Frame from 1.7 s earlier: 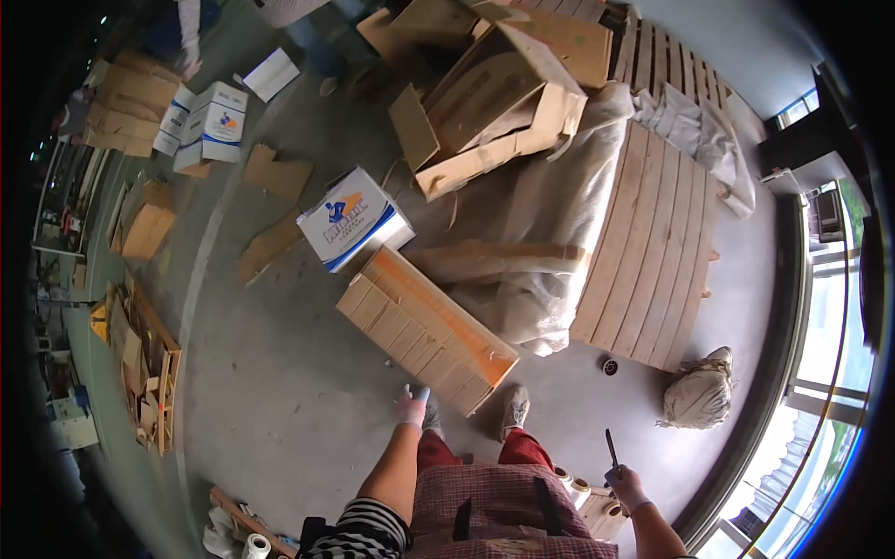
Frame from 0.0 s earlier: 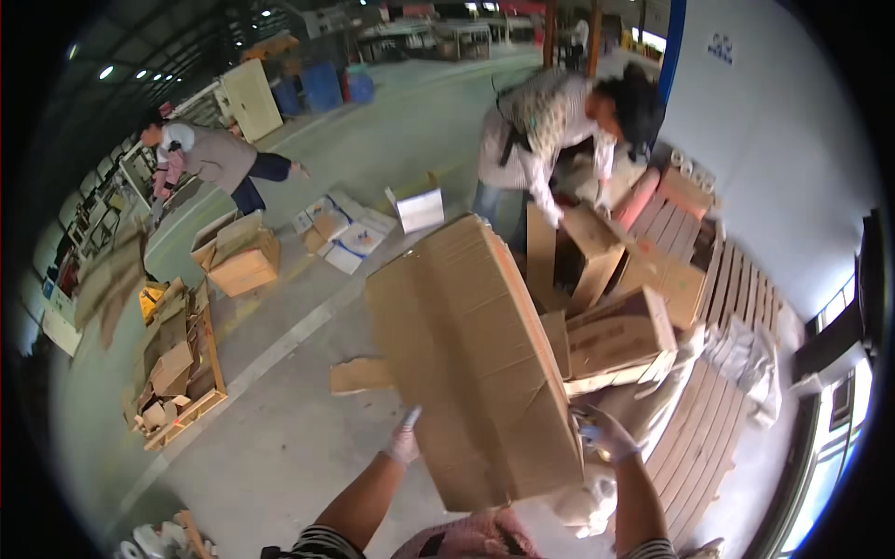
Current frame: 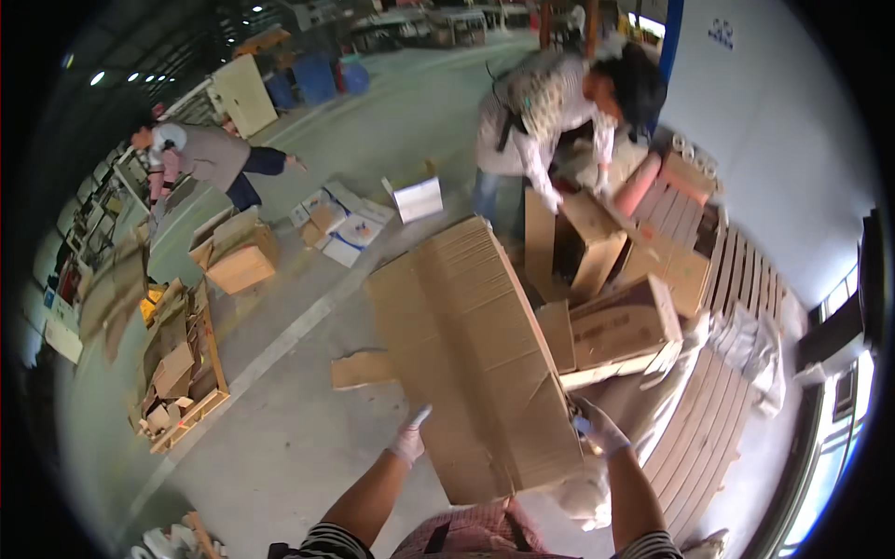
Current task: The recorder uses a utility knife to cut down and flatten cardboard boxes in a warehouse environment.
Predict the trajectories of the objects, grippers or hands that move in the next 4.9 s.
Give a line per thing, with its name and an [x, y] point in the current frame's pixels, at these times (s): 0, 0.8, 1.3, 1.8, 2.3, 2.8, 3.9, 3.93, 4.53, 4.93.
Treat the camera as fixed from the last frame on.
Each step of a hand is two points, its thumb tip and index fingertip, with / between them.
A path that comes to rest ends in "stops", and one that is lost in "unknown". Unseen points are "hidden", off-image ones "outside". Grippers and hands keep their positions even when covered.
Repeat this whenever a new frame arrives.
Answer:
brown cardboard box with orange stripe: [473, 363] [480, 376] [464, 377] [454, 372] [457, 379] [468, 387] [466, 392] [466, 392] [463, 389] [473, 386]
utility knife: [576, 414] [556, 391] [532, 454] [522, 450] [527, 445] [501, 457] [473, 462] [465, 457] [456, 454] [485, 452]
left hand: [421, 405]/[433, 398] [465, 384]/[470, 357] [463, 379]/[469, 354] [462, 376]/[467, 352] [482, 390]/[480, 356] [495, 386]/[489, 356] unknown
right hand: [572, 419]/[570, 401] [553, 398]/[559, 396] [521, 461]/[518, 463] [514, 460]/[514, 462] [518, 450]/[518, 452] [496, 458]/[498, 462] [467, 462]/[468, 462] [464, 456]/[464, 456] [453, 459]/[455, 466] [479, 461]/[484, 459]

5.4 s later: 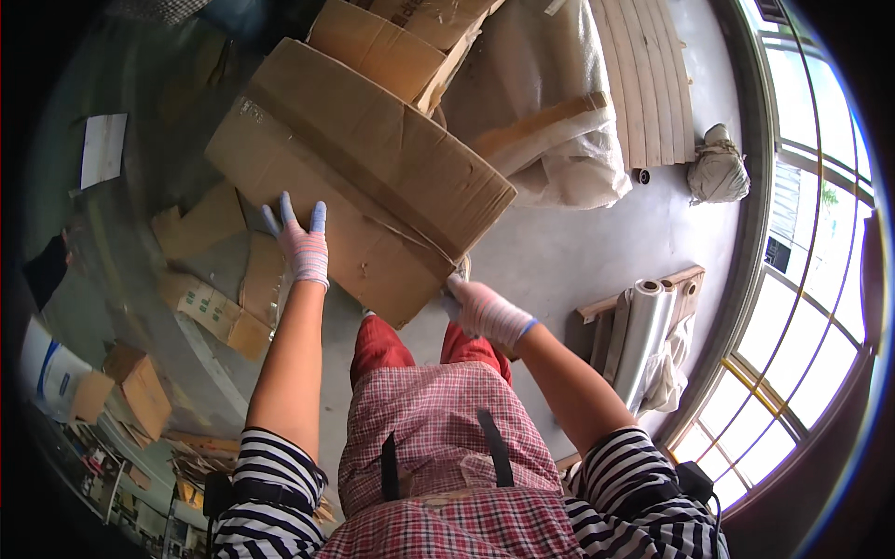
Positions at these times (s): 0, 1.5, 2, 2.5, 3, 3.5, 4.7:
brown cardboard box with orange stripe: [358, 179] [318, 237] [305, 236] [334, 238] [370, 220] [399, 215] [360, 300]
utility knife: [450, 291] [420, 163] [294, 184] [324, 188] [523, 269] [611, 321] [514, 181]
left hand: [319, 206]/[277, 195] [280, 256]/[239, 242] [277, 247]/[239, 235] [300, 243]/[267, 228] [283, 221]/[256, 207] [279, 218]/[261, 204] [279, 374]/[264, 365]
right hand: [444, 310]/[444, 305] [438, 195]/[445, 178] [312, 197]/[318, 181] [349, 196]/[351, 181] [531, 286]/[533, 269] [614, 342]/[619, 331] [551, 197]/[538, 179]

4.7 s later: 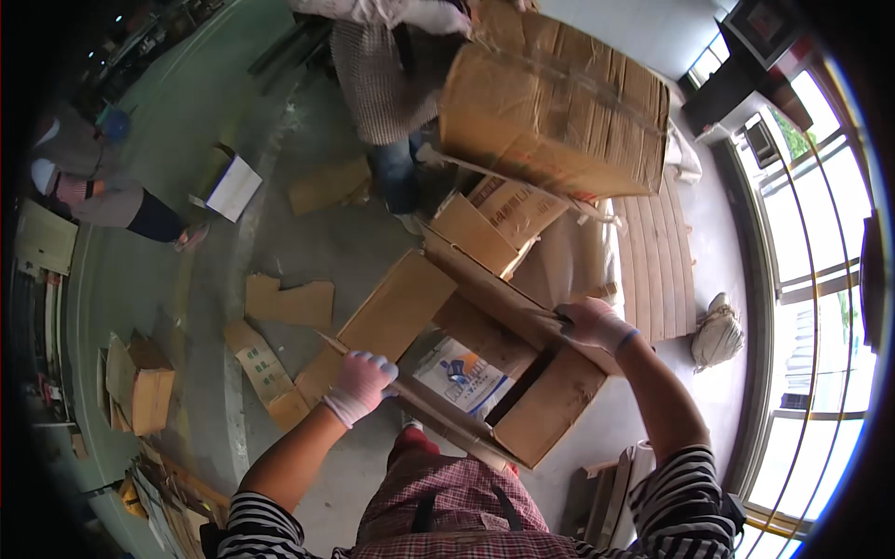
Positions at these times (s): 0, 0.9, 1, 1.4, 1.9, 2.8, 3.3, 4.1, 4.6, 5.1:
brown cardboard box with orange stripe: [468, 356] [396, 527] [394, 539] outside outside outside outside hidden hidden hidden
utility knife: [552, 317] outside outside outside hidden outside outside hidden hidden hidden
left hand: [394, 389]/[389, 379] [374, 507]/[365, 491] [354, 525]/[340, 511] outside outside outside outside unknown
right hand: [568, 325]/[564, 318] outside outside outside unknown

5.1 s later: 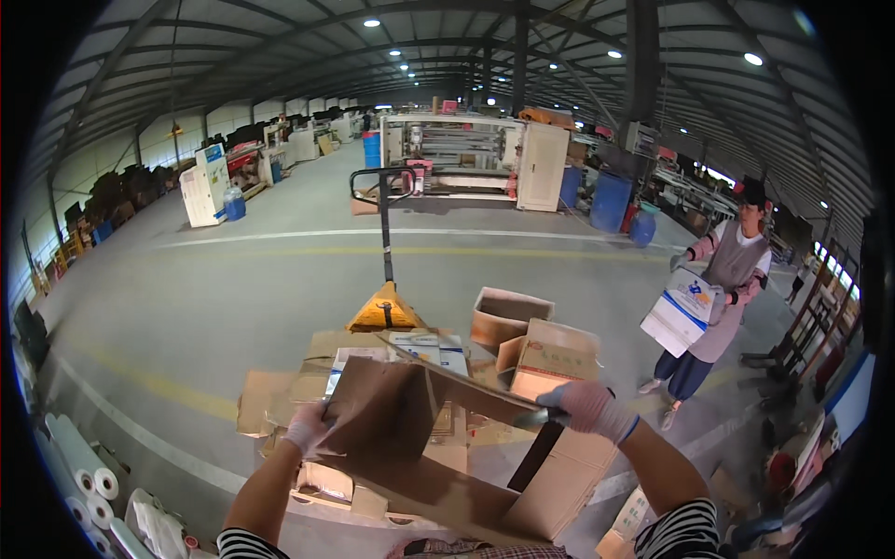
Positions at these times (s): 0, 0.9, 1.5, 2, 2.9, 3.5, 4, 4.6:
brown cardboard box with orange stripe: [454, 447] [417, 443] [378, 393] [412, 428] [447, 408] [369, 320] [363, 365] [356, 379]
utility knife: [538, 416] [486, 528] [506, 499] [523, 471] [555, 410] [477, 387] [390, 402] [392, 404]
left hand: [330, 415]/[333, 400] [363, 425]/[365, 414] [276, 352]/[280, 330] [214, 399]/[217, 390] [273, 394]/[269, 385] [238, 350]/[238, 345] [272, 432]/[280, 425] [353, 387]/[342, 370]
right hand: [557, 411]/[549, 404] [491, 520]/[483, 506] [472, 449]/[462, 440] [533, 471]/[539, 456] [564, 413]/[559, 405] [479, 399]/[482, 385] [388, 412]/[393, 395] [393, 415]/[397, 401]

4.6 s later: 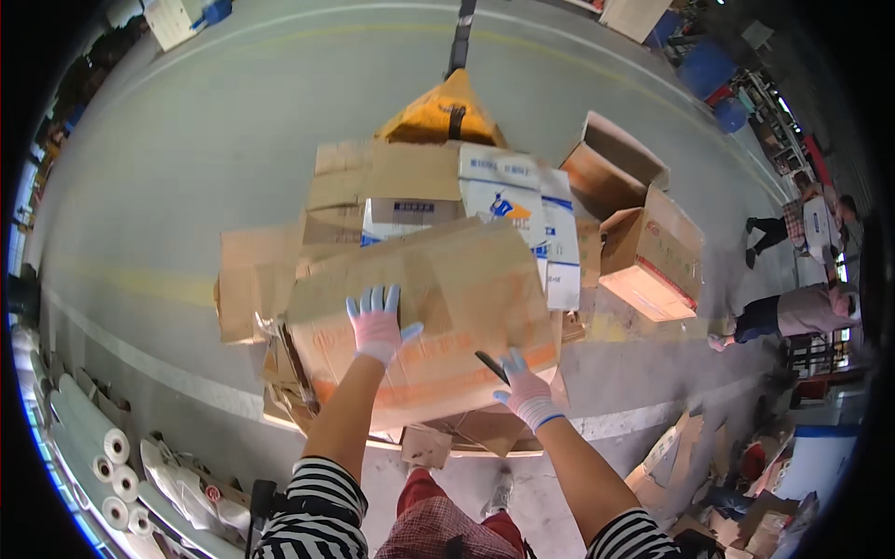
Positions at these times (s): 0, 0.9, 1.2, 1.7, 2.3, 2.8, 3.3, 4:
brown cardboard box with orange stripe: [427, 321] [376, 344] [384, 336] [376, 337] [382, 327] [428, 321] [451, 329] [450, 351]
utility knife: [494, 368] [414, 338] [378, 347] [501, 347] [505, 365] [565, 352] [517, 514] outside
left hand: [416, 326]/[389, 286] [276, 379]/[242, 362] [341, 384]/[311, 356] [361, 364]/[342, 334] [396, 352]/[376, 322] [451, 335]/[441, 296] [440, 328]/[443, 300] [443, 491]/[436, 476]
right hand: [498, 393]/[503, 359] [430, 360]/[435, 317] [403, 362]/[392, 336] [489, 354]/[508, 338] [494, 376]/[506, 367] [551, 371]/[561, 368] [511, 525]/[519, 520] outside

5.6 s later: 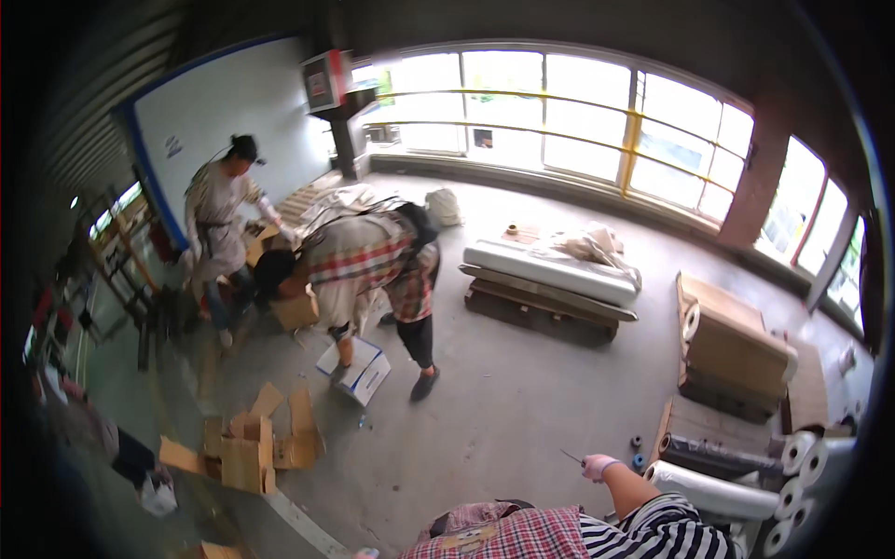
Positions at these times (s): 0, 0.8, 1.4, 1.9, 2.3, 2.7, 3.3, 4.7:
utility knife: [576, 460] [621, 444] [577, 320] [542, 246] [522, 288] [546, 278] [521, 351] hidden
left hand: [379, 545]/[372, 542] [452, 422]/[443, 423] [541, 133]/[537, 132] [538, 127]/[536, 123] [511, 239]/[493, 241] [535, 396]/[522, 406] [610, 453]/[607, 464] [569, 443]/[564, 447]
right hand: [584, 473]/[587, 472] [626, 459]/[624, 458] [630, 366]/[630, 367] [544, 247]/[540, 248] [536, 290]/[535, 292] [555, 278]/[555, 279] [529, 342]/[528, 343] [539, 304]/[540, 306]

